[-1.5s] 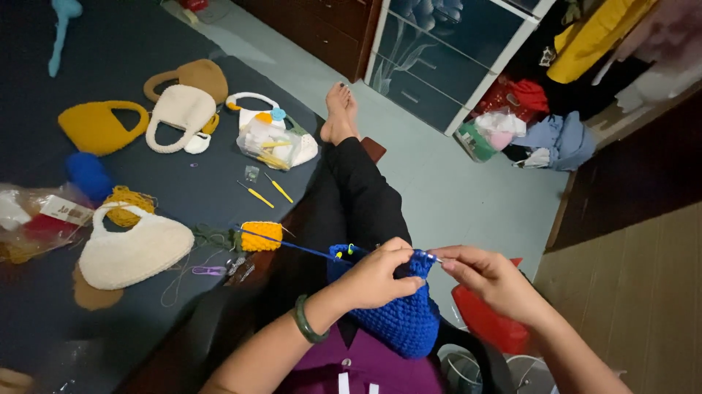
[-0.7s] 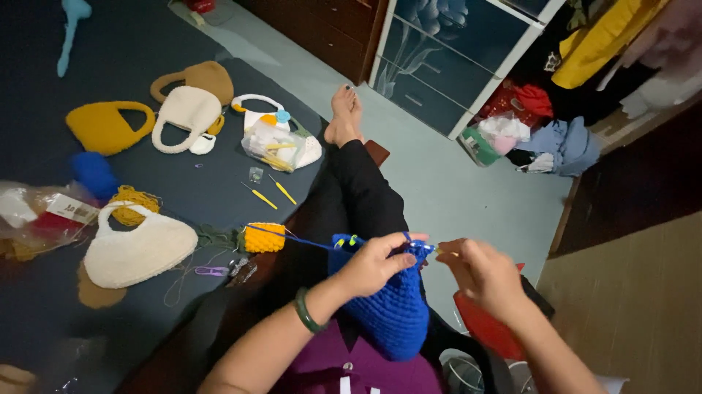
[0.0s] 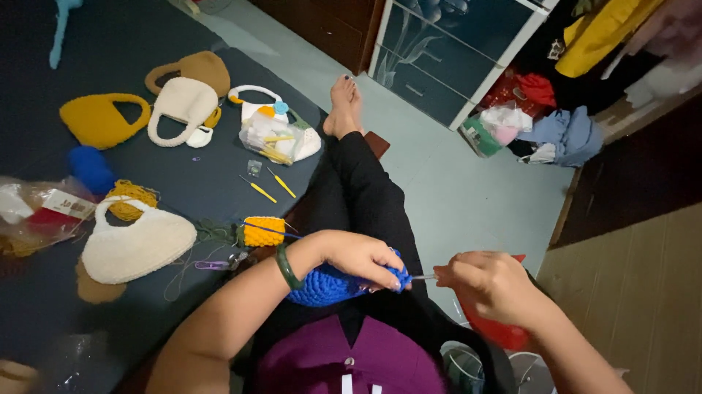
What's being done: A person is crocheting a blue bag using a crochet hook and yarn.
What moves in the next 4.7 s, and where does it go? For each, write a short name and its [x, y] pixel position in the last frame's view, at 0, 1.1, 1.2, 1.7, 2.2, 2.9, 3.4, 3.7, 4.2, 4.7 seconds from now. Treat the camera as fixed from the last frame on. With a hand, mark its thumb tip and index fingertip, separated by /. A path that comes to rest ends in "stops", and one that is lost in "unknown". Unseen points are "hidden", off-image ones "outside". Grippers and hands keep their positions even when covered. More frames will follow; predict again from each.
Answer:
blue crocheted bag: [335, 283] [351, 281] [350, 293] [351, 289] [352, 286] [355, 281] [356, 281] [355, 285] [357, 287] [361, 288]
yellow-handled crochet hook: [432, 277] [417, 231] [418, 232] [416, 231] [408, 237] [408, 234] [404, 235] hidden hidden hidden
left hand: [399, 288]/[384, 291] [398, 254]/[400, 193] [397, 257]/[398, 199] [391, 250]/[398, 223] [393, 242]/[397, 215] [398, 234]/[399, 217] [398, 234]/[397, 218] [396, 230]/[396, 219] [387, 233]/[388, 212] [390, 247]/[391, 225]
right hand: [449, 269]/[445, 279] [415, 238]/[402, 212] [414, 240]/[404, 216] [415, 237]/[411, 222] [434, 247]/[419, 248] [428, 250]/[415, 245] [426, 254]/[412, 246] [413, 250]/[403, 244] [400, 238]/[398, 235] [419, 250]/[405, 239]

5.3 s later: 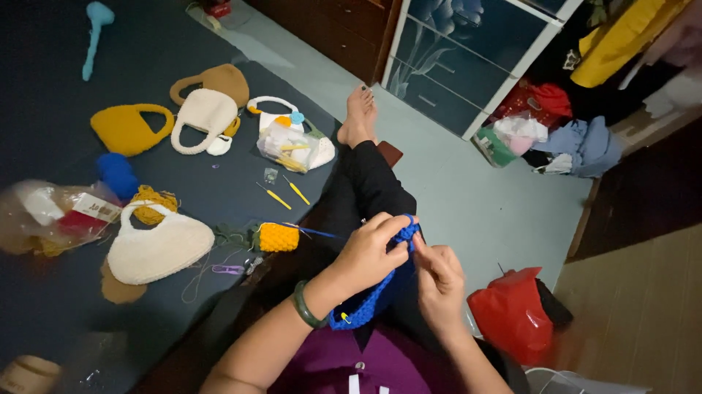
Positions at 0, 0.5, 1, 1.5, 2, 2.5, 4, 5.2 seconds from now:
blue crocheted bag: [373, 293] [378, 291] [399, 305] [410, 305] [406, 309] [405, 298] [366, 283] [349, 282]
yellow-handled crochet hook: hidden hidden [448, 267] [452, 278] [435, 262] [434, 262] [426, 247] [417, 219]
left hand: [402, 244]/[414, 220] [412, 251]/[427, 231] [425, 276]/[439, 253] [428, 288]/[426, 245] [433, 278]/[436, 251] [427, 268]/[419, 231] [422, 266]/[416, 256] [402, 230]/[401, 212]
right hand: [418, 259]/[415, 240] [448, 259]/[431, 238] [461, 270]/[433, 262] [453, 287]/[439, 266] [449, 282]/[430, 254] [440, 269]/[438, 255] [430, 252]/[408, 231] [420, 225]/[412, 203]

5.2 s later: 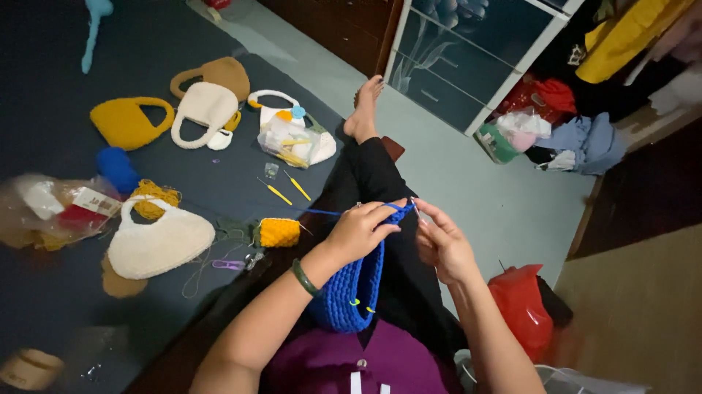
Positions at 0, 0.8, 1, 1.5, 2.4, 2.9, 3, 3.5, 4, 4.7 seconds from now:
blue crocheted bag: [351, 279] [383, 276] [383, 278] [376, 277] [364, 279] [372, 283] [374, 283] [337, 281] [331, 297] [379, 272]
yellow-handled crochet hook: [420, 217] [394, 225] [391, 226] [388, 234] [383, 248] [385, 244] [391, 244] [429, 231] [423, 268] [424, 229]
left hand: [405, 228]/[403, 209] [392, 229]/[385, 214] [385, 230]/[381, 216] [374, 232]/[375, 233] [369, 240]/[364, 231] [367, 238]/[372, 227] [372, 239]/[380, 227] [396, 236]/[409, 212] [394, 277]/[403, 274] [413, 241]/[409, 199]
right hand: [422, 223]/[415, 201] [411, 232]/[396, 221] [418, 240]/[397, 233] [401, 251]/[389, 249] [386, 256]/[388, 245] [403, 261]/[393, 246] [410, 263]/[398, 243] [435, 243]/[420, 229] [439, 265]/[444, 272] [429, 239]/[417, 213]

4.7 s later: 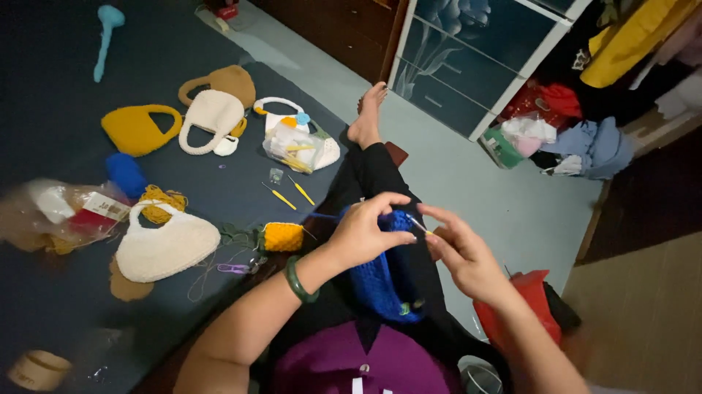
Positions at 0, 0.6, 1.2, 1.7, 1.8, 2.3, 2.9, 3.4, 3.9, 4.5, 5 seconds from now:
blue crocheted bag: [381, 274] [342, 287] [367, 283] [379, 270] [381, 271] [364, 306] [374, 305] [372, 302] [364, 282] [366, 286] [379, 290]
yellow-handled crochet hook: [426, 231] [389, 252] [388, 255] [394, 230] [388, 230] [409, 246] [431, 245] [425, 249] [400, 237] [414, 241] [419, 238]
left hand: [415, 243]/[410, 202] [373, 269]/[368, 248] [371, 268]/[383, 244] [357, 229]/[365, 200] [370, 246]/[372, 198] [381, 260]/[407, 214] [383, 241]/[406, 249] [393, 230]/[415, 200] [307, 178]/[326, 218] [369, 237]/[376, 211] [410, 240]/[417, 219]
right hand: [431, 241]/[419, 215] [393, 257]/[381, 235] [390, 262]/[381, 247] [395, 236]/[397, 230] [391, 236]/[392, 232] [390, 252]/[405, 266] [421, 245]/[427, 280] [385, 263]/[396, 237] [375, 245]/[374, 227] [421, 248]/[406, 224] [422, 243]/[412, 230]

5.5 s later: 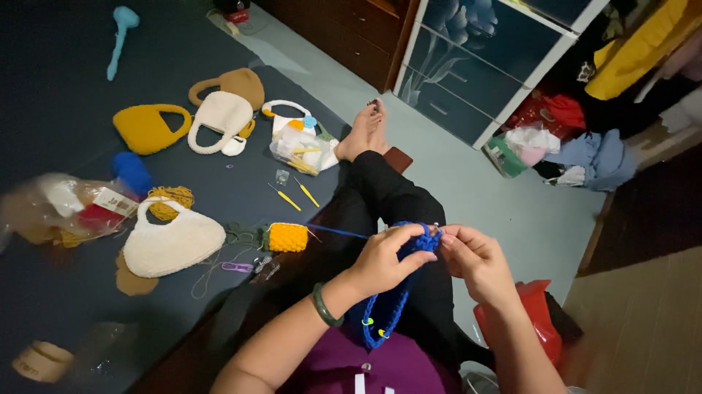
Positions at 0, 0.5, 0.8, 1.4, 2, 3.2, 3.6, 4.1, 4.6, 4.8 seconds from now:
blue crocheted bag: [387, 293] [382, 292] [383, 288] [384, 293] [380, 277] [378, 275] [379, 275] [381, 280] [378, 268] [378, 269]
yellow-handled crochet hook: [441, 233] [435, 244] [435, 247] [436, 240] [444, 230] [412, 223] [416, 216] [421, 206] [412, 220] [409, 223]
left hand: [433, 253]/[429, 228] [427, 243]/[426, 219] [416, 242]/[421, 215] [421, 246]/[417, 228] [410, 240]/[419, 223] [401, 232]/[392, 214] [403, 240]/[394, 230] [409, 237]/[411, 217] [392, 193]/[408, 176] [380, 187]/[384, 193]
right hand: [444, 237]/[432, 236] [436, 255]/[426, 236] [436, 256]/[423, 234] [437, 246]/[438, 235] [454, 228]/[455, 237] [416, 227]/[408, 215] [419, 221]/[414, 216] [418, 218]/[416, 214] [385, 223]/[390, 207] [386, 225]/[390, 208]

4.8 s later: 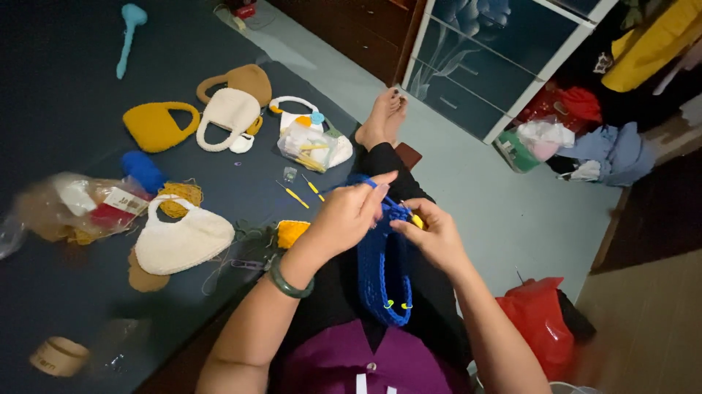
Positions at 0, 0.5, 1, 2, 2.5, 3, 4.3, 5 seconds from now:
blue crocheted bag: [385, 268] [383, 270] [383, 274] [375, 276] [376, 280] [378, 282] stops
yellow-handled crochet hook: [417, 221] [417, 218] [423, 228] hidden hidden hidden [424, 222] [452, 227]
left hand: [387, 187]/[392, 192] [394, 225]/[387, 197] [405, 237]/[411, 204] [407, 236]/[402, 213] [407, 243]/[405, 208] [406, 239]/[419, 218] [416, 237]/[422, 216] [436, 241]/[433, 221]
right hand: [393, 223]/[397, 206] [421, 223]/[413, 201] [430, 234]/[421, 219] [429, 244]/[414, 233] [420, 239]/[420, 235] [444, 261]/[425, 230] [445, 243]/[424, 217] [462, 233]/[459, 232]

